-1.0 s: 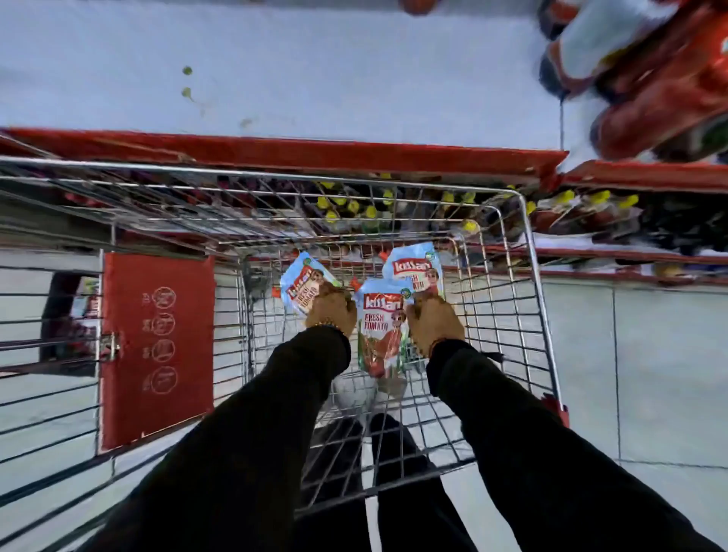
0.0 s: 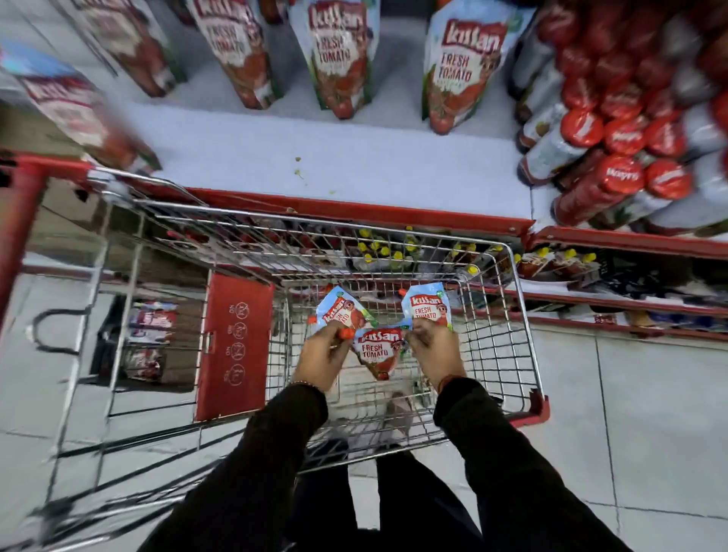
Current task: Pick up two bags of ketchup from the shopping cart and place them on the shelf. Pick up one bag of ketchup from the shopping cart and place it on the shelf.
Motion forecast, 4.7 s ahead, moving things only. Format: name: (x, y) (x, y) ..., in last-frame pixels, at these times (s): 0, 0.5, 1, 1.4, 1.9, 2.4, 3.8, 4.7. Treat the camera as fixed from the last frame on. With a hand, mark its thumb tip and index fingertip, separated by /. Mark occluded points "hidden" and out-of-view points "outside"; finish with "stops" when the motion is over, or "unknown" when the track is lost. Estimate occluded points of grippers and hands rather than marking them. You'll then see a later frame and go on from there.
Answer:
Kissan tomato ketchup pouch: (379, 349) (282, 244) (205, 117) (219, 142) (218, 121) stops
Kissan tomato ketchup pouch: (341, 313) (341, 313) (341, 313) (341, 313) (341, 313) (341, 313) (346, 316) (329, 129)
left hand: (347, 340)/(345, 340) (213, 224)/(222, 212) (107, 77)/(112, 65) (141, 111)/(147, 102) (207, 197)/(203, 179) (303, 290)/(302, 281) (315, 318)/(315, 321) (275, 109)/(279, 112)
right hand: (408, 337)/(405, 332) (310, 216)/(310, 207) (222, 79)/(221, 69) (233, 110)/(236, 104) (292, 189)/(288, 176) (350, 283)/(348, 279) (373, 314)/(370, 317) (369, 145)/(365, 145)

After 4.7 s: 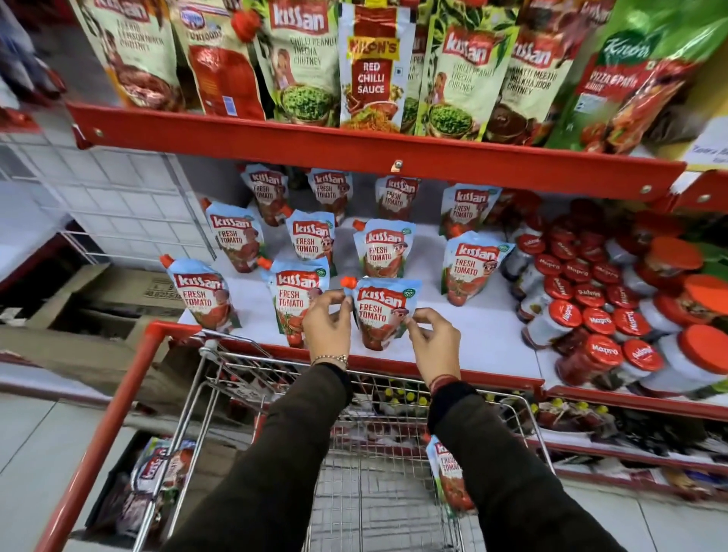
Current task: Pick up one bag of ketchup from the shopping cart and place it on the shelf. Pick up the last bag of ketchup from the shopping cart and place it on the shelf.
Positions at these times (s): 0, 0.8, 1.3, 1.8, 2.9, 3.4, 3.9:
Kissan tomato ketchup pouch: (450, 472) (450, 472) (450, 472) (450, 472) (453, 469) (453, 459) (490, 383)
left hand: (345, 298)/(346, 299) (349, 304)/(347, 305) (349, 309)/(346, 307) (351, 335)/(343, 322) (433, 473)/(430, 472) (427, 457)/(423, 458) (452, 382)/(452, 377)
right hand: (409, 322)/(407, 322) (406, 327)/(406, 325) (407, 330)/(407, 329) (422, 349)/(419, 340) (477, 466)/(472, 467) (476, 460)/(473, 455) (513, 388)/(511, 380)

